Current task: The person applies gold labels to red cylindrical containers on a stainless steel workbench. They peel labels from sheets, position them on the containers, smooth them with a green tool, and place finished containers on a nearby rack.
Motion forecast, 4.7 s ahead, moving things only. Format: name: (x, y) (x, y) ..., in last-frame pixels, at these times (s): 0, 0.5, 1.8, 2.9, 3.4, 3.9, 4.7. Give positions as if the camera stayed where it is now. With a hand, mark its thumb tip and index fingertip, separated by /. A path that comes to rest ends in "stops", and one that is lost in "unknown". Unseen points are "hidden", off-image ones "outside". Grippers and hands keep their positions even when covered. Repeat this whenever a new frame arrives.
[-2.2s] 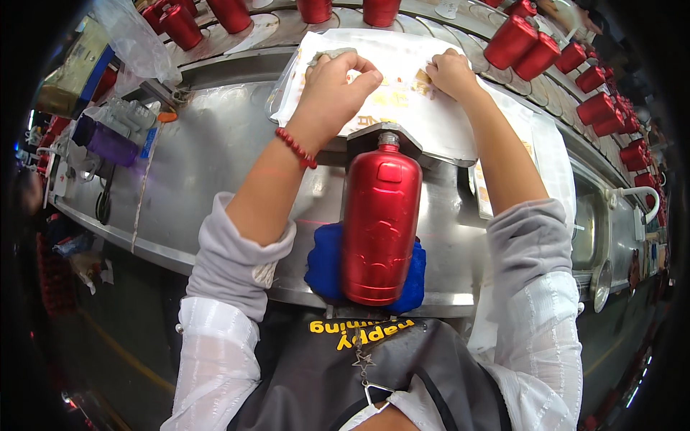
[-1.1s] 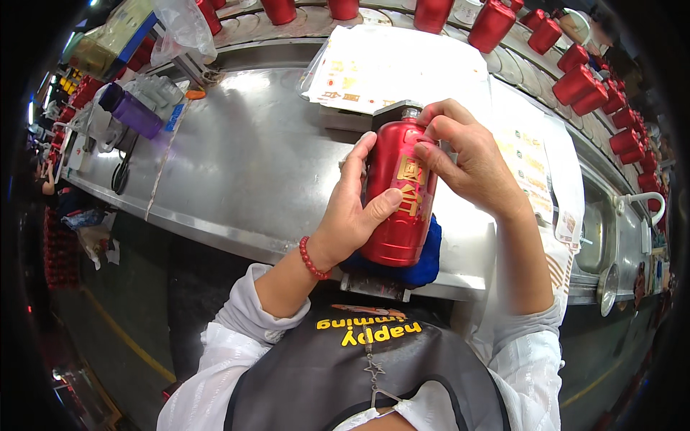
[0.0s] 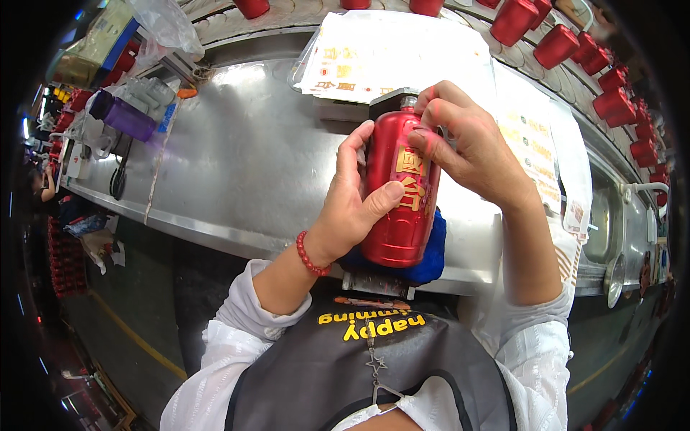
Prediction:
left hand: (402, 184)/(374, 127) (402, 188)/(374, 128) (393, 180)/(373, 127) (402, 134)/(389, 110) (407, 128)/(394, 110) (395, 115)/(391, 97) (410, 116)/(419, 101)
right hand: (413, 138)/(434, 135) (416, 141)/(433, 134) (425, 189)/(441, 141) (419, 201)/(444, 140) (417, 202)/(442, 142) unknown

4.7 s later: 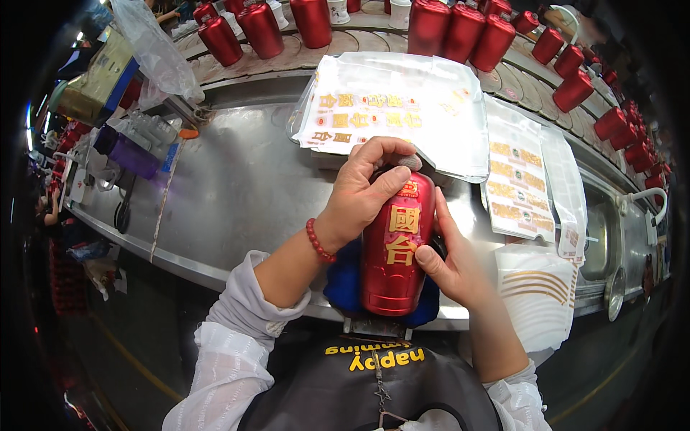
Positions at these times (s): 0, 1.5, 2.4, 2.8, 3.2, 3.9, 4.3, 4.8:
green squeegee: hidden (466, 216) (463, 244) (460, 234) (449, 159) (454, 186) (408, 237) (397, 281)
left hand: (403, 170)/(411, 154) (383, 303)/(396, 264) (396, 308)/(414, 262) (407, 329)/(426, 281) (400, 279)/(418, 222) (386, 197)/(378, 149) (391, 311)/(360, 240) (390, 302)/(361, 237)

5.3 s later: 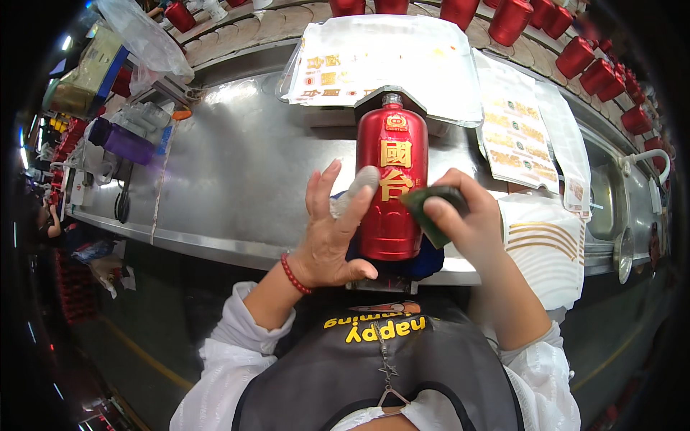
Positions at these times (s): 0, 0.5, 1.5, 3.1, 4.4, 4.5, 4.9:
green squeegee: (431, 212) (520, 181) (461, 196) hidden hidden hidden hidden
gold band label with green emblem: (522, 165) (522, 165) (522, 165) (518, 106) (402, 218) stops
left hand: (383, 271)/(373, 183) (383, 253)/(406, 209) (387, 183)/(403, 138) (391, 127)/(404, 98) (360, 211)/(349, 223) stops
right hand: (423, 214)/(427, 199) (521, 162)/(516, 155) (469, 177)/(464, 163) (547, 81)/(569, 91) (460, 216)/(468, 225) stops

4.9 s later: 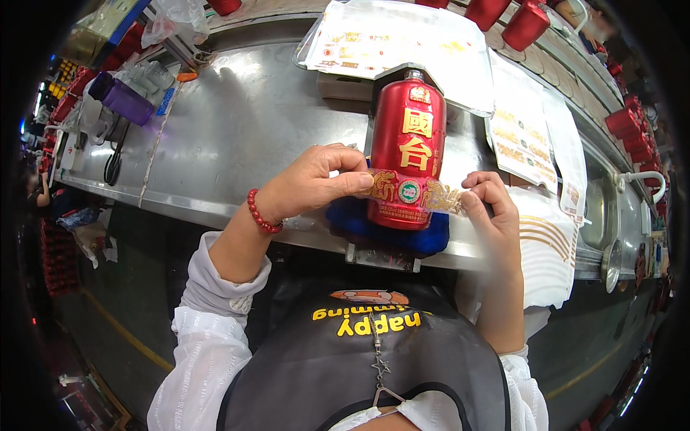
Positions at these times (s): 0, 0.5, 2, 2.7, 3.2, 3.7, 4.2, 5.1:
gold band label with green emblem: (410, 193) (408, 193) (407, 190) (429, 194) (430, 194) (430, 193) (430, 194) (414, 193)
left hand: (372, 180)/(353, 192) (366, 170)/(357, 152) (392, 197)/(368, 130) (396, 223)/(397, 170) (402, 227)/(384, 161) (401, 227)/(393, 169) (396, 234)/(369, 170) (401, 224)/(390, 156)
right hand: (463, 195)/(469, 206) (471, 188)/(475, 163) (416, 239)/(422, 195) (429, 229)/(429, 189) (431, 229)/(429, 189) (430, 229)/(430, 189) (434, 229)/(432, 188) (420, 230)/(423, 190)

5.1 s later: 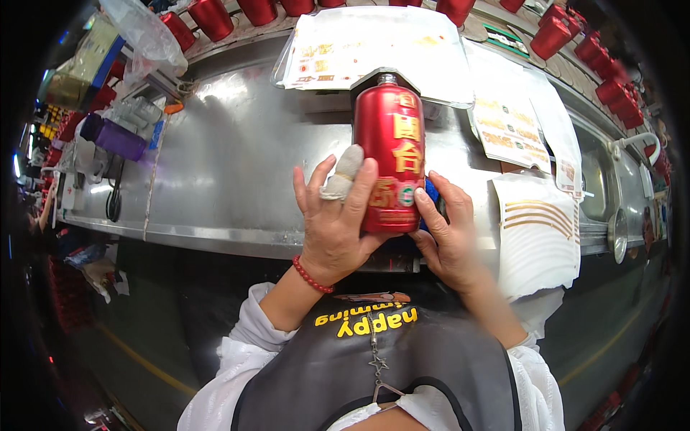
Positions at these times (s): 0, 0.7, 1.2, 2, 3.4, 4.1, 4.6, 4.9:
green squeegee: hidden hidden (435, 190) (441, 197) (417, 192) (453, 192) (408, 194) (375, 176)
gold band label with green emblem: (405, 195) (368, 194) (394, 189) stops
left hand: (397, 227)/(375, 163) (399, 230)/(353, 159) (401, 232)/(355, 156) (395, 230)/(415, 196) (399, 225)/(350, 145) (371, 189)/(350, 140) (363, 192)/(350, 146) (350, 200)/(345, 156)
right hand: (417, 230)/(412, 192) (417, 230)/(420, 188) (433, 172)/(435, 159) (444, 178)/(446, 170) (418, 210)/(420, 191) (450, 169)/(450, 164) (401, 171)/(402, 149) (375, 172)/(374, 150)

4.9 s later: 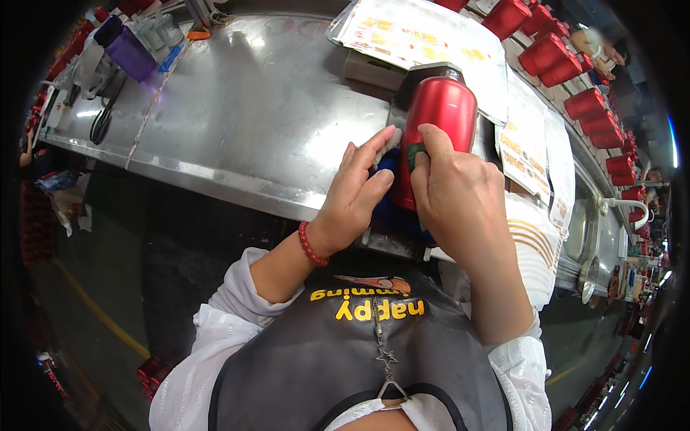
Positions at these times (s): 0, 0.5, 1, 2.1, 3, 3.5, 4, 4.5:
green squeegee: (416, 159) (459, 188) (457, 189) (474, 212) (453, 154) (453, 154) hidden hidden
thin curved gold strip: (541, 250) (541, 250) (541, 250) (541, 250) (525, 246) (520, 249) (518, 243) (508, 224)
left hand: (388, 176)/(389, 132) (390, 200)/(416, 184) (403, 214)/(425, 182) (412, 220)/(447, 218) (473, 262)/(492, 255) (481, 267)/(506, 252) (395, 200)/(389, 147) (416, 211)/(457, 164)
right hand: (427, 156)/(427, 136) (465, 165)/(460, 142) (462, 167)/(458, 144) (487, 198)/(483, 188) (521, 257)/(521, 244) (516, 249)/(519, 246) (513, 246)/(517, 245) (494, 239)/(499, 238)

